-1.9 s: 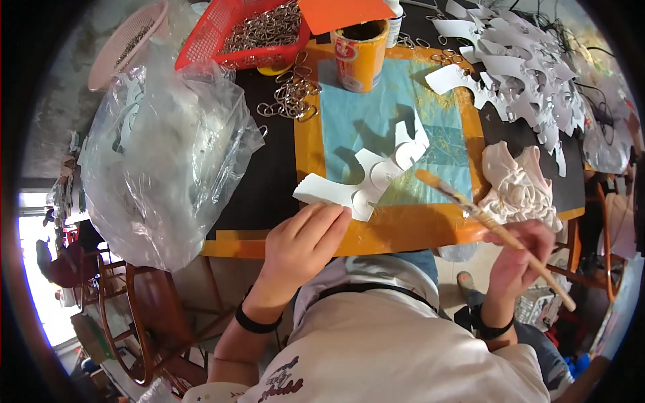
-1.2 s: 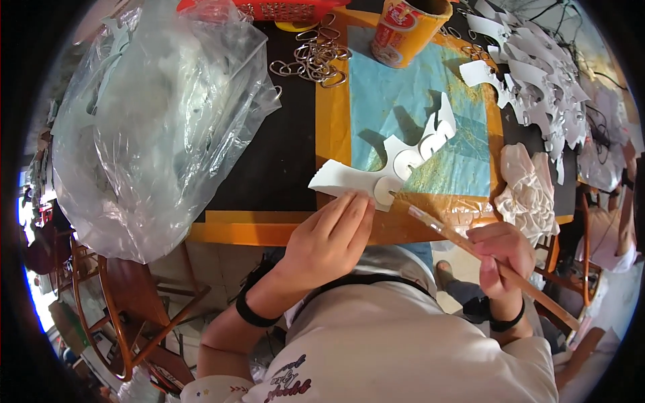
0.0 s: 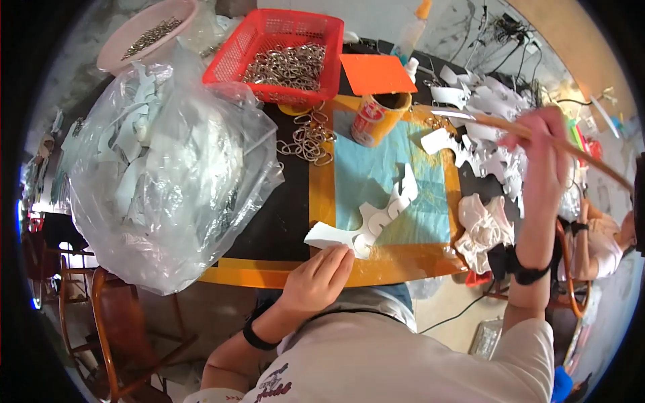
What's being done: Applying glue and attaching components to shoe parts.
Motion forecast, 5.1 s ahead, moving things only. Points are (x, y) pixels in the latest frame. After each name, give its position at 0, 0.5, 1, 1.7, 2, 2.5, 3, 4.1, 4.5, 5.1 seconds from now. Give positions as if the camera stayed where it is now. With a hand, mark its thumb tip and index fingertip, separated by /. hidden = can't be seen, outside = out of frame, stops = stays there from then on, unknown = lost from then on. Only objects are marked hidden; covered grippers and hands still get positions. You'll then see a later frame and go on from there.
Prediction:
wooden-handled glue brush: (524, 132) (459, 64) (493, 71) (454, 70) (479, 70) (494, 81) (511, 129) (443, 271) (447, 271) (445, 265)
right hand: (534, 117)/(525, 125) (414, 77)/(423, 82) (479, 57)/(479, 69) (409, 83)/(420, 87) (458, 60)/(458, 71) (487, 65)/(487, 76) (526, 110)/(511, 110) (429, 262)/(426, 260) (434, 262)/(431, 261) (443, 262)/(444, 249)

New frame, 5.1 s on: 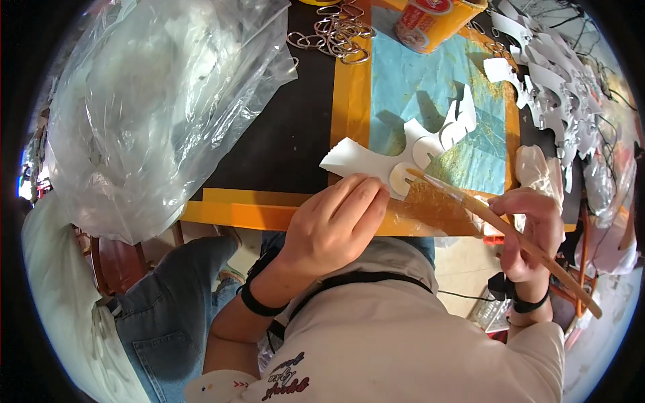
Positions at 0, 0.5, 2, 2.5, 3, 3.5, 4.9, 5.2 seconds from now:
wooden-handled glue brush: (508, 231) (500, 238) (496, 248) (490, 252) (497, 267) (487, 247) (487, 249) (536, 219)
right hand: (505, 227)/(509, 208) (496, 235)/(492, 223) (485, 236)/(483, 226) (482, 243)/(479, 230) (489, 258)/(483, 247) (476, 233)/(475, 221) (473, 238)/(476, 227) (532, 222)/(543, 206)

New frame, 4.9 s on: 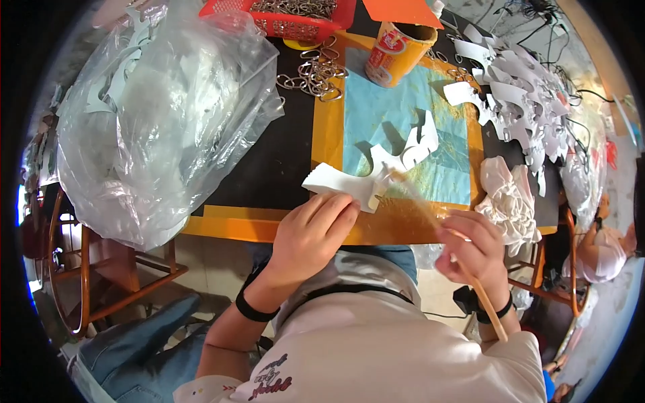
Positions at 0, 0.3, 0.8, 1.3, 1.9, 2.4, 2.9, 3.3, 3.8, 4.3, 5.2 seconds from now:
wooden-handled glue brush: (456, 252) (499, 220) (534, 23) (503, 9) (513, 19) (527, 14) (542, 39) (567, 139) (502, 224) (459, 251) (471, 255)
right hand: (442, 244)/(443, 233) (496, 223)/(505, 207) (517, 4)/(511, 16) (458, 7)/(464, 18) (470, 12)/(470, 16) outside/(514, 7) (530, 19)/(525, 31) (553, 113)/(545, 120) (488, 213)/(494, 198) (432, 233)/(439, 226) (453, 236)/(459, 234)

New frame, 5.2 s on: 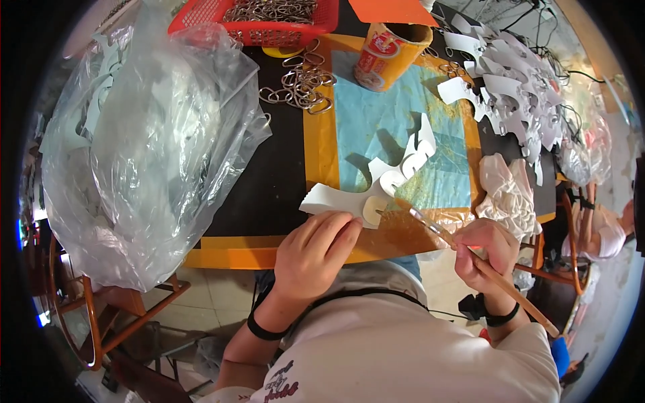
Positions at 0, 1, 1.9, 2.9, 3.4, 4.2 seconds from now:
wooden-handled glue brush: (476, 261) (458, 271) (458, 187) stops
white notched shoe part: (379, 180) (378, 180) (423, 188) (386, 183) (406, 201) (414, 218)
left hand: (346, 232)/(355, 222) (343, 233)/(354, 220) (349, 226)/(338, 223) (344, 187)/(339, 179) (347, 204)/(341, 196) (355, 230)/(347, 220)
right hand: (457, 242)/(463, 241) (437, 248)/(441, 246) (478, 181)/(475, 155) (423, 184)/(433, 174) (454, 180)/(461, 153) (476, 190)/(483, 171)

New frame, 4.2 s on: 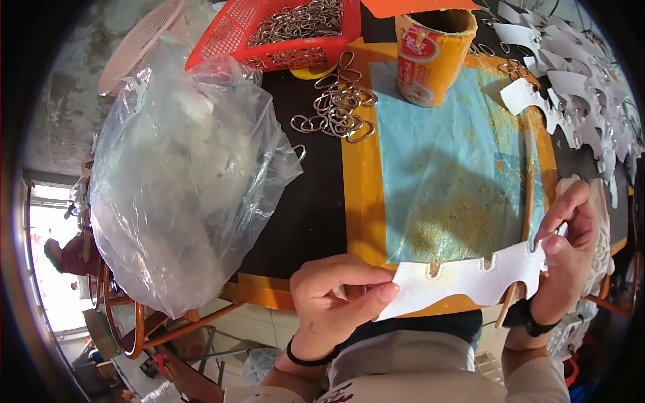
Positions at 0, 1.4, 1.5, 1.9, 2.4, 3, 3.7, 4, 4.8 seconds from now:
white notched shoe part: (468, 278) hidden outside outside outside (398, 400) (436, 274) (415, 291) (419, 284)
oval metal ring: hidden hidden hidden hidden hidden (366, 129) (473, 221) (406, 299) (401, 275)
left hand: (395, 288)/(386, 275) outside outside outside outside (369, 391)/(369, 390) (383, 300)/(371, 289) (377, 299)/(369, 285) (376, 296)/(373, 271)

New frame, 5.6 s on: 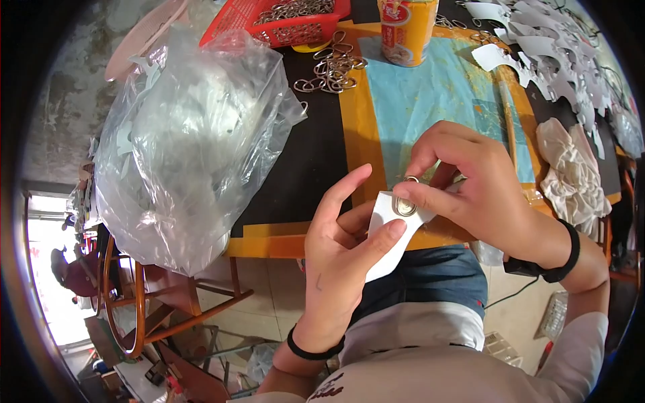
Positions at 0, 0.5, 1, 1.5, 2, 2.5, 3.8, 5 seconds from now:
white notched shoe part: (419, 216) (410, 225) (397, 245) (435, 229) (432, 203) (433, 188) (472, 218) (459, 198)
oval metal ring: (405, 197) (416, 198) (408, 225) (418, 242) (414, 220) (436, 215) (446, 219) (441, 211)
left hand: (399, 220)/(365, 170) (407, 217)/(373, 174) (402, 213)/(400, 200) (410, 215)/(402, 225) (404, 196)/(400, 211) (425, 214)/(415, 211) (439, 206)/(435, 218) (431, 225)/(417, 216)
right hand: (408, 193)/(424, 175) (436, 213)/(433, 192) (420, 236)/(427, 229) (429, 269)/(439, 281) (425, 279)/(438, 261) (434, 241)/(452, 211) (431, 251)/(437, 239) (448, 226)/(465, 227)

